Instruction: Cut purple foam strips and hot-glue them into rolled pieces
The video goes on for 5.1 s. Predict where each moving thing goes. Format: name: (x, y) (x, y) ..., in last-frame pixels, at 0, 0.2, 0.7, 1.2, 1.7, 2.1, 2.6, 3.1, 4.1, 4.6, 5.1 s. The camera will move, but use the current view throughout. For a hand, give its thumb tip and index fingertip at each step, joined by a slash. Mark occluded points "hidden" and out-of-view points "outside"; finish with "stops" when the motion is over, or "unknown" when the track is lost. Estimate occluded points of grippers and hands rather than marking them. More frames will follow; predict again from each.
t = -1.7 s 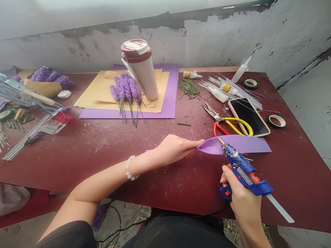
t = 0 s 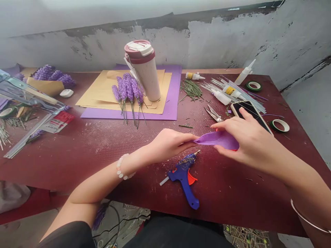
left hand: (195, 144)/(198, 142) (198, 146)/(197, 146) (196, 141)/(199, 143) (195, 141)/(191, 148) (191, 138)/(189, 144) (190, 139)/(191, 144) (192, 139)/(192, 146) (192, 137)/(192, 144) (200, 147)/(199, 147) (193, 126)/(195, 126) (202, 131)/(200, 135)
right hand: (215, 141)/(209, 132) (224, 141)/(214, 140) (219, 143)/(218, 146) (214, 144)/(220, 150) (239, 118)/(254, 142) (217, 148)/(217, 113) (215, 137)/(217, 132) (216, 135)/(223, 131) (217, 143)/(213, 147) (220, 141)/(218, 147) (217, 141)/(216, 146)

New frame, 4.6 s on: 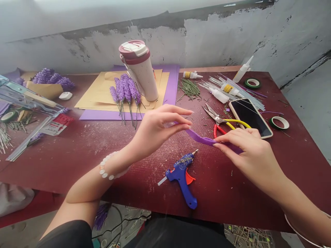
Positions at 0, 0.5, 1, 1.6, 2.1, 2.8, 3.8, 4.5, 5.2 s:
purple foam strip: (202, 140) (202, 141) (203, 143) (203, 147) (207, 144) (205, 145) (206, 143) (208, 143) (204, 140)
left hand: (188, 126)/(191, 126) (198, 130)/(196, 135) (201, 135)/(192, 136) (198, 150)/(195, 146) (206, 143)/(209, 133) (203, 143)/(207, 136) (202, 138)/(206, 134) (197, 140)/(200, 139) (190, 125)/(192, 129)
right hand: (216, 140)/(215, 146) (214, 140)/(213, 146) (215, 141)/(211, 145) (215, 144)/(210, 149) (208, 143)/(206, 145) (210, 142)/(208, 149) (211, 143)/(211, 146) (230, 128)/(233, 131) (219, 137)/(215, 143)

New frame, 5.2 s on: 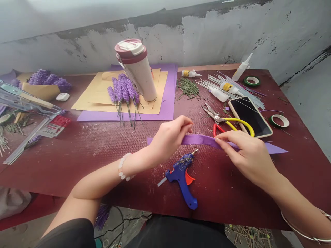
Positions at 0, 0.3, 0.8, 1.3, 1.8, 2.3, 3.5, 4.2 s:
purple foam strip: (203, 140) (202, 144) (204, 146) (204, 141) (200, 147) (201, 150) (203, 150) (200, 148)
left hand: (189, 125)/(191, 129) (186, 120)/(180, 130) (195, 137)/(194, 143) (194, 130)/(188, 135) (184, 122)/(176, 132) (192, 151)/(186, 152) (195, 149)/(197, 133) (195, 149)/(196, 126)
right hand: (219, 137)/(215, 143) (215, 142)/(210, 147) (216, 143)/(210, 149) (217, 142)/(213, 148) (220, 149)/(212, 152) (225, 134)/(231, 154) (202, 123)/(202, 129) (194, 136)/(196, 145)

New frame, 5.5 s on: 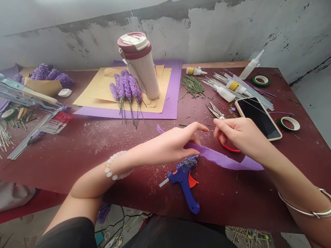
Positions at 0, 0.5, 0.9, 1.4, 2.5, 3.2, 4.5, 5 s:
blue hot glue gun: (184, 177) (184, 177) (184, 177) (184, 177) (184, 177) (184, 177) (187, 180) (243, 201)
purple foam strip: (208, 154) (206, 147) (200, 135) (203, 142) (202, 140) (200, 152) (195, 129) (196, 135)
left hand: (197, 152)/(209, 135) (188, 135)/(188, 140) (181, 127)/(180, 131) (189, 142)/(194, 139) (196, 144)/(181, 149) (192, 152)/(182, 155) (190, 133)/(187, 141) (194, 142)/(188, 147)
right hand: (211, 120)/(220, 141) (211, 118)/(219, 141) (209, 149)/(202, 134) (209, 144)/(200, 142) (219, 140)/(205, 135) (204, 145)/(200, 149) (189, 190)/(188, 182) (224, 195)/(237, 195)

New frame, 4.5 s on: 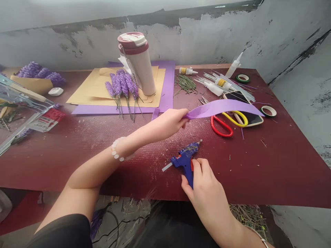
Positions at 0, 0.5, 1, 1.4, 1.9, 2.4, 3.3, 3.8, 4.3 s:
blue hot glue gun: (186, 161) (235, 166) (232, 153) (228, 152) (229, 154) (228, 156) (232, 160) (233, 161) (235, 160)
purple foam strip: (190, 115) (191, 120) (197, 127) (196, 130) (196, 131) (197, 132) (198, 134) stops
left hand: (186, 119)/(184, 127) (190, 126)/(185, 131) (193, 131)/(195, 134) (192, 132)/(197, 133) (195, 134)/(199, 134) (196, 135)/(196, 135) (197, 136)/(196, 135) (195, 135)/(195, 133) (197, 135)/(200, 131)
right hand: (189, 170)/(187, 164) (219, 167)/(230, 162) (217, 154)/(212, 155) (215, 153)/(209, 159) (211, 154)/(208, 161) (207, 157)/(207, 160) (210, 158)/(213, 172) (212, 162)/(212, 174) (214, 158)/(215, 174)

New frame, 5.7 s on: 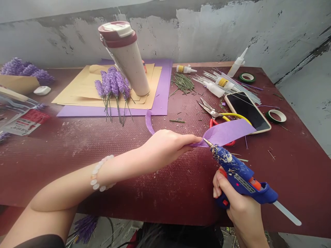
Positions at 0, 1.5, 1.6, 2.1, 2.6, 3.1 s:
blue hot glue gun: (241, 178) (194, 175) (189, 172) stops
purple foam strip: (198, 144) (184, 125) (186, 127) (197, 140) (198, 135) (198, 137)
left hand: (191, 146)/(199, 142) (182, 129)/(183, 131) (184, 130)/(185, 133) (190, 141)/(193, 144) (192, 137)/(193, 139) (193, 138)/(193, 138)
right hand: (213, 171)/(217, 193) (192, 184)/(197, 175) (182, 194)/(193, 168) (211, 140)/(204, 137) (212, 133)/(211, 132) (208, 134)/(205, 133)

